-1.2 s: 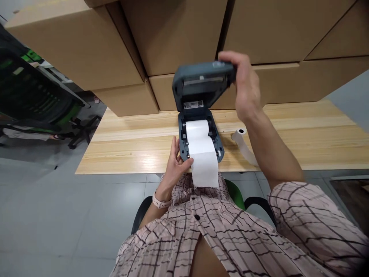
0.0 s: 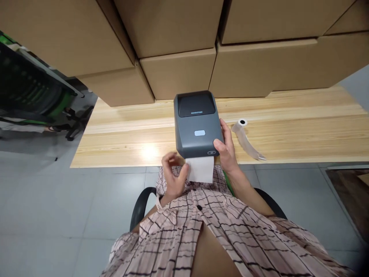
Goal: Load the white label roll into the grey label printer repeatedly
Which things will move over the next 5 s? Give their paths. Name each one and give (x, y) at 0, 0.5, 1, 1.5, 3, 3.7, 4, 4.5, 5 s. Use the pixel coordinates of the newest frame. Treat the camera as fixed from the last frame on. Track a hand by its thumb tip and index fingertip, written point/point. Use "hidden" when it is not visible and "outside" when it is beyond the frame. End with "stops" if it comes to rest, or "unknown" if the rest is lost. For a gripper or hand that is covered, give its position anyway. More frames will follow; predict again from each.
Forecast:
grey label printer: (197, 125) (196, 124) (196, 126) (198, 124) (192, 98) stops
wide white label roll: hidden hidden hidden hidden (192, 122) (237, 88) (229, 100) (224, 104) (224, 104)
small narrow white paper roll: (241, 125) (241, 125) (241, 125) (241, 125) hidden hidden hidden (242, 123) (305, 129)
left hand: (188, 160)/(177, 150) (199, 177)/(196, 183) (188, 157)/(172, 136) (177, 154)/(174, 134) (180, 125)/(179, 125) stops
right hand: (213, 140)/(219, 119) (209, 143)/(204, 131) (212, 145)/(207, 133) (230, 144)/(223, 130) (188, 128)/(183, 111) (239, 97)/(231, 58) (226, 105)/(220, 80) (243, 123)/(234, 114) (294, 134)/(233, 124)

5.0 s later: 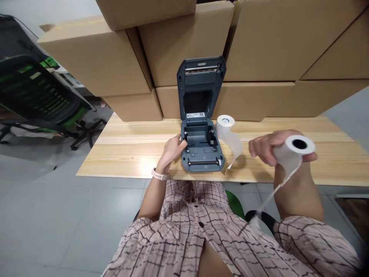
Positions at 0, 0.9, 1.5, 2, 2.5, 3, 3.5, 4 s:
grey label printer: (199, 120) (197, 120) (197, 120) (198, 120) (198, 121) (199, 120) (202, 141) (202, 142)
small narrow white paper roll: (294, 151) (199, 146) (199, 146) (200, 146) (199, 145) (199, 145) hidden hidden
left hand: (184, 142)/(187, 141) (185, 141)/(188, 139) (189, 139)/(185, 135) (196, 147)/(183, 129) (202, 156)/(183, 132) (213, 191)/(213, 164) (189, 152)/(178, 135) (188, 158)/(179, 145)
right hand: (284, 154)/(234, 143) (199, 159)/(190, 138) (202, 159)/(196, 156) (204, 170)/(195, 163) (231, 89)/(229, 70) (235, 66)/(216, 68) (215, 151)/(220, 131) (214, 149)/(220, 130)

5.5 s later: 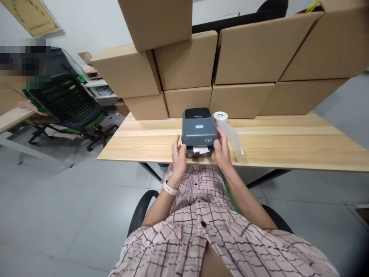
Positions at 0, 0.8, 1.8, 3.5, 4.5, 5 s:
grey label printer: (199, 130) (197, 113) (197, 115) (197, 114) (197, 114) hidden
wide white label roll: (220, 120) (220, 120) (220, 120) (218, 107) (196, 125) (196, 124)
small narrow white paper roll: hidden (198, 134) (198, 131) (234, 127) stops
left hand: (184, 142)/(178, 134) (193, 127)/(187, 117) (185, 131)/(185, 119) stops
right hand: (215, 139)/(214, 127) (209, 96)/(212, 80) (197, 132)/(192, 131) (208, 114)/(209, 103) (197, 149)/(192, 140) (195, 153)/(192, 143)

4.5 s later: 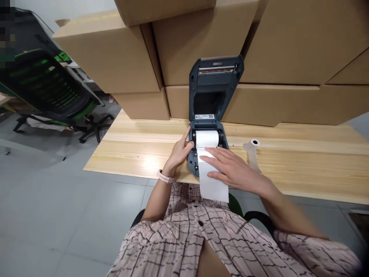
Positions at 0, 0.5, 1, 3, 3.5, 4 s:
grey label printer: (206, 122) hidden hidden (210, 145) stops
right hand: (207, 173)/(200, 158) (205, 179)/(201, 163) (206, 182)/(200, 166) (223, 164)/(229, 141) (226, 162)/(228, 141) (221, 163)/(220, 148)

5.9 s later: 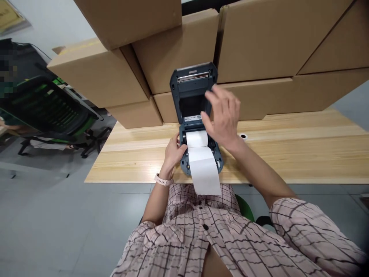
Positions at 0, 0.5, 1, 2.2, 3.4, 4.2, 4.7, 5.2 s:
wide white label roll: (197, 139) (197, 140) (236, 119) (220, 125) stops
small narrow white paper roll: (243, 138) (243, 138) hidden (253, 131) (192, 147) stops
right hand: (199, 114)/(200, 96) (193, 149)/(184, 129) (230, 115)/(223, 93) (245, 135)/(227, 131) (198, 162)/(191, 158) (196, 173)/(187, 166) (196, 175)/(188, 168) (197, 174)/(190, 169)

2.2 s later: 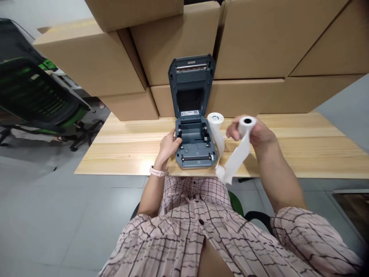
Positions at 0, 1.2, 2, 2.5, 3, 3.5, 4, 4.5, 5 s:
small narrow white paper roll: (246, 126) (185, 139) (188, 137) (189, 138) (189, 138) (191, 139) (194, 140) stops
left hand: (178, 140)/(180, 130) (183, 138)/(179, 129) (181, 137)/(179, 128) (183, 137)/(179, 128) (184, 137)/(180, 129) (185, 135)/(181, 129) (196, 147)/(199, 138) (198, 153)/(201, 143) (195, 155)/(201, 148)
right hand: (238, 130)/(222, 127) (193, 155)/(186, 151) (190, 166)/(182, 159) (190, 167)/(183, 161) (191, 167)/(185, 162) (191, 168)/(186, 163) (196, 162)/(189, 158) (197, 126)/(195, 117) (199, 126)/(194, 118)

